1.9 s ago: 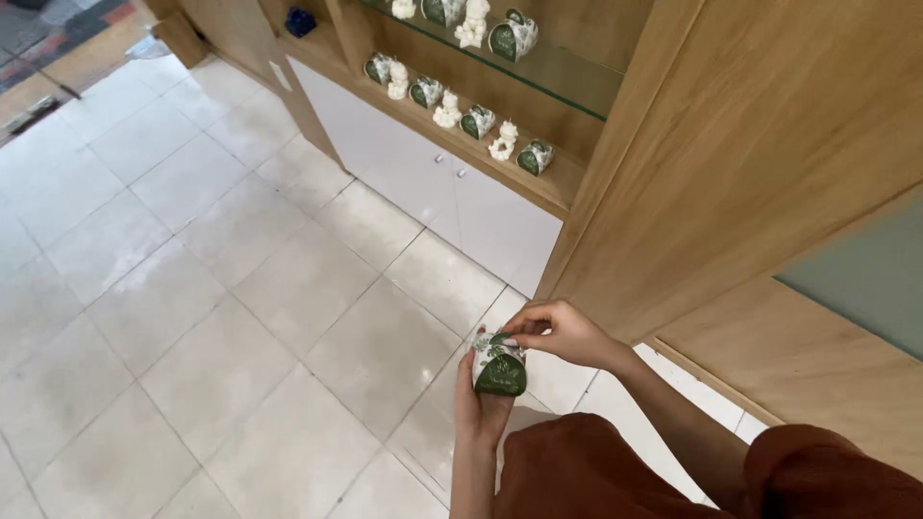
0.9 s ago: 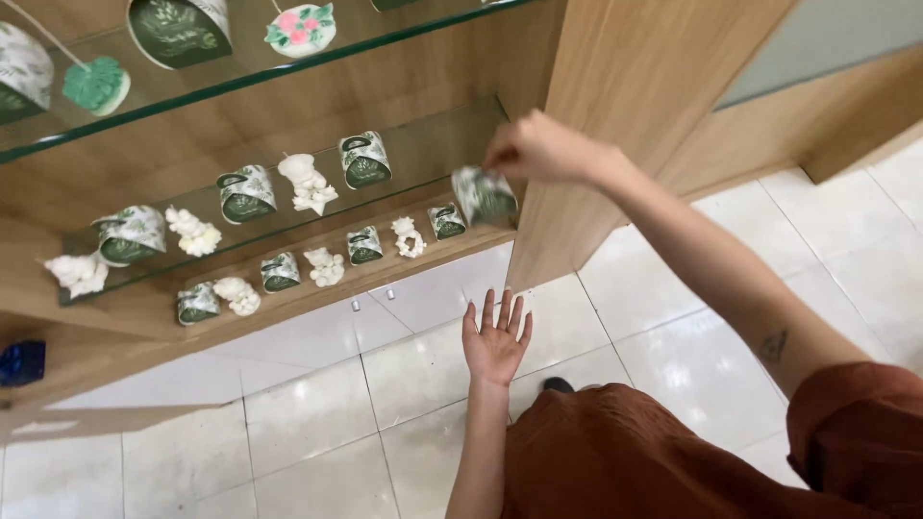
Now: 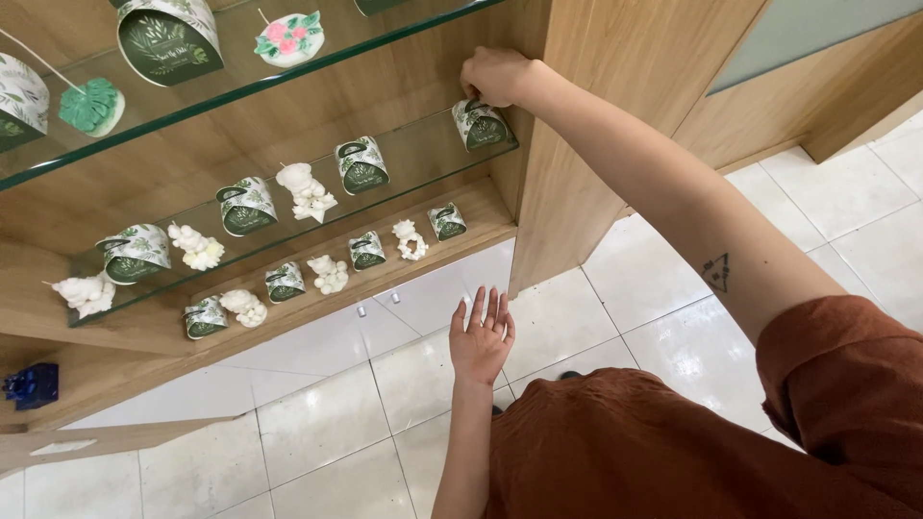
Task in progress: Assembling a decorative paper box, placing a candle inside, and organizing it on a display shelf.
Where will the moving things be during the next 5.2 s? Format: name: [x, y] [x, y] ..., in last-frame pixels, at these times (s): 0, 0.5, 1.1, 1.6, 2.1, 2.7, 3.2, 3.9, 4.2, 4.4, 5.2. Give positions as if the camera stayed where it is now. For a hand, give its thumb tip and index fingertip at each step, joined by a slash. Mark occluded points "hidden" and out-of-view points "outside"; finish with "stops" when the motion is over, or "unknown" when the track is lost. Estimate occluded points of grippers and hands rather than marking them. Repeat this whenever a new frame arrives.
left hand: [462, 302]/[481, 289] [471, 298]/[489, 285] [469, 298]/[486, 286] [467, 303]/[482, 290] [465, 305]/[480, 292] [462, 309]/[478, 296] [459, 329]/[475, 315] [404, 441]/[412, 411] outside outside outside
right hand: [487, 96]/[475, 97] [479, 95]/[469, 96] [477, 93]/[468, 96] [477, 98]/[469, 96] [479, 92]/[470, 92] [481, 94]/[471, 90] [480, 108]/[460, 79] [686, 347]/[683, 326] [769, 442]/[755, 420] [812, 515]/[794, 488] outside

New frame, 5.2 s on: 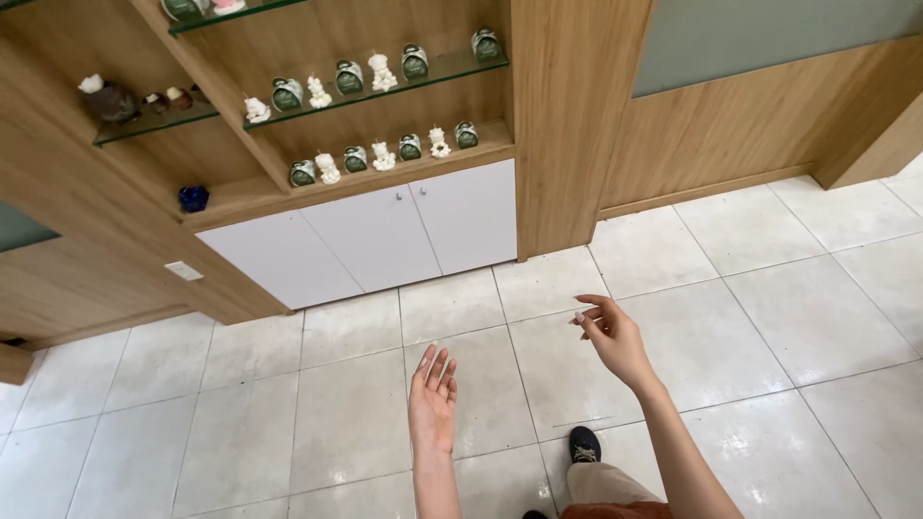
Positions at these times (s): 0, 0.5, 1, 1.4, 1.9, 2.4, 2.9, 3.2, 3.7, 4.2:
left hand: [422, 364]/[433, 346] [423, 367]/[434, 350] [434, 280]/[440, 271] [449, 211]/[442, 201] [423, 130]/[407, 119] [426, 106]/[400, 94] [426, 110]/[402, 95] [428, 114]/[407, 94] [425, 116]/[403, 98] [417, 118]/[389, 98]
right hand: [579, 317]/[575, 299] [558, 328]/[556, 310] [544, 266]/[542, 251] [511, 181]/[516, 164] [447, 114]/[456, 94] [432, 97]/[446, 76] [428, 97]/[432, 72] [432, 102]/[435, 77] [430, 106]/[433, 81] outside

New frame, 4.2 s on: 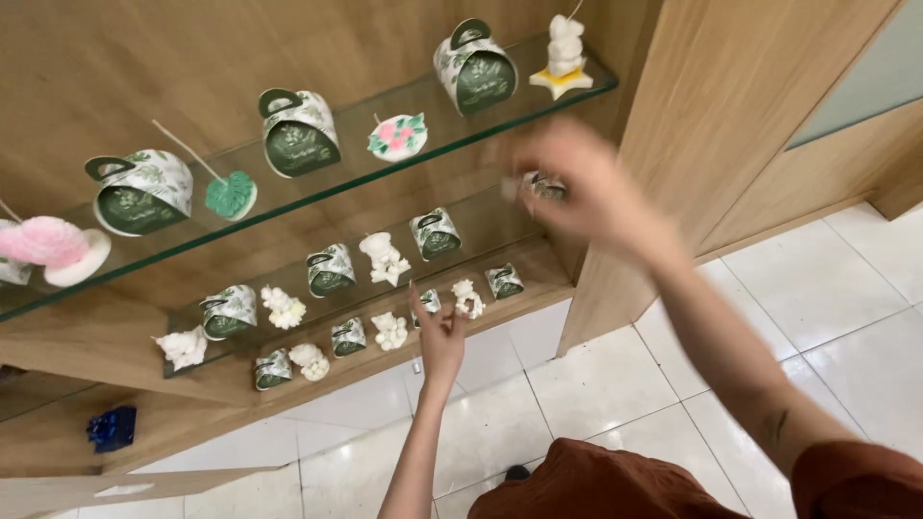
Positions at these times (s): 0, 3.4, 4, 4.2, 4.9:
left hand: [459, 316]/[409, 286] [489, 361]/[459, 338] [529, 241]/[497, 215] [527, 241]/[499, 214] [532, 244]/[506, 215]
right hand: [507, 190]/[501, 163] [665, 86]/[700, 67] [547, 240]/[571, 192] [544, 239]/[560, 195] [544, 243]/[558, 198]

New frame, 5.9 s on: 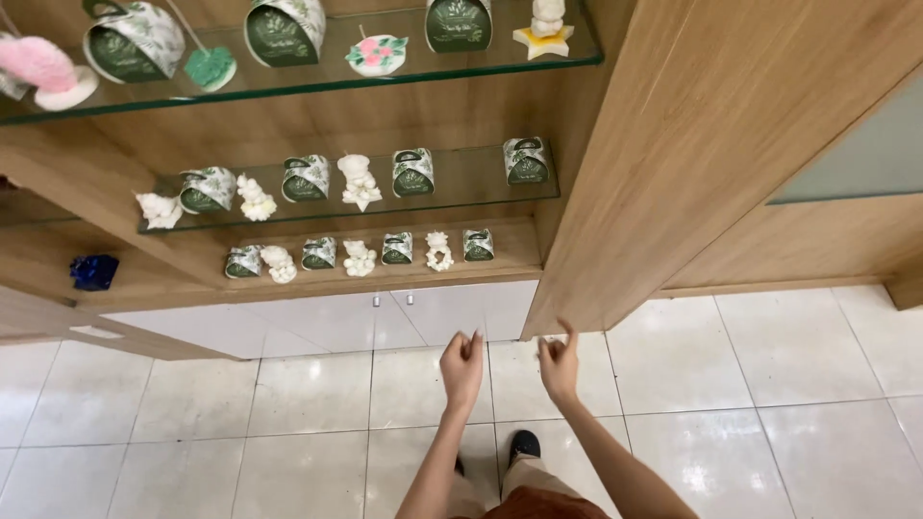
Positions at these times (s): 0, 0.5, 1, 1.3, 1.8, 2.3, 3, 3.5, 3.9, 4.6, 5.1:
left hand: [480, 332]/[469, 353] [422, 498]/outside outside outside outside outside outside outside outside outside outside
right hand: [542, 340]/[560, 321] outside outside outside unknown

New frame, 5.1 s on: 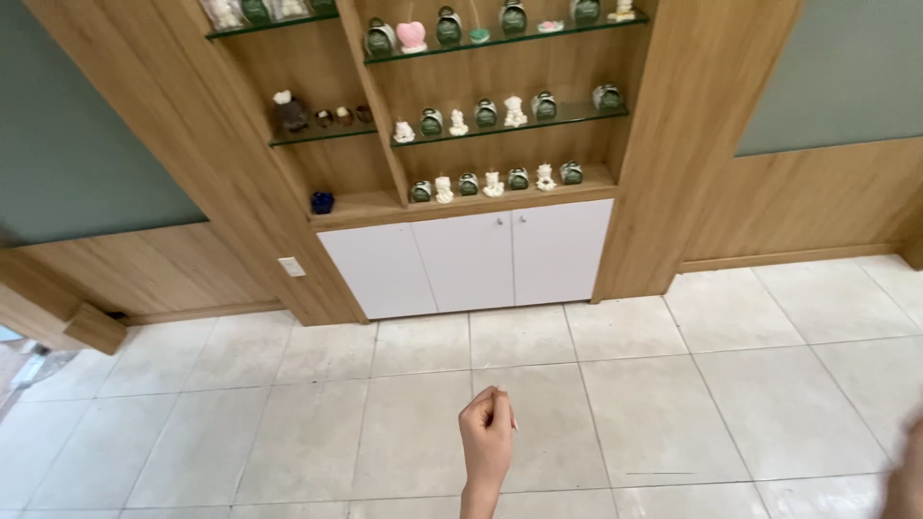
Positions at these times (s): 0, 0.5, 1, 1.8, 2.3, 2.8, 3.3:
left hand: [501, 388]/[500, 426] [388, 435]/[400, 473] [383, 441]/[396, 473] [423, 424]/[427, 455] [439, 465]/[444, 503] outside outside

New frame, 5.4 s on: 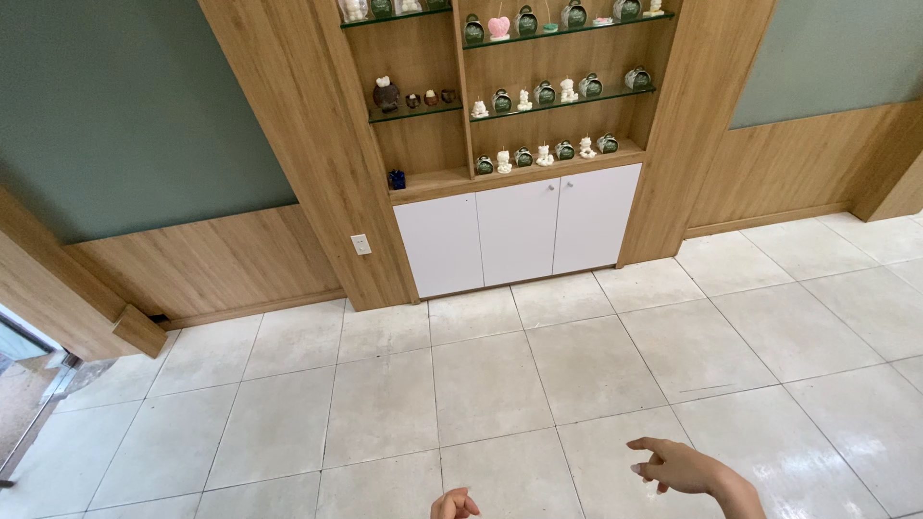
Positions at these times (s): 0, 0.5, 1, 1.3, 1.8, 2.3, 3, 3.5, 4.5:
right hand: [636, 467]/[637, 449] [619, 473]/[619, 453] [613, 474]/[612, 459] [572, 418]/[571, 407] [468, 269]/[469, 251] [405, 167]/[414, 142] [391, 106]/[397, 74] [387, 109]/[391, 77] [399, 106]/[394, 73]

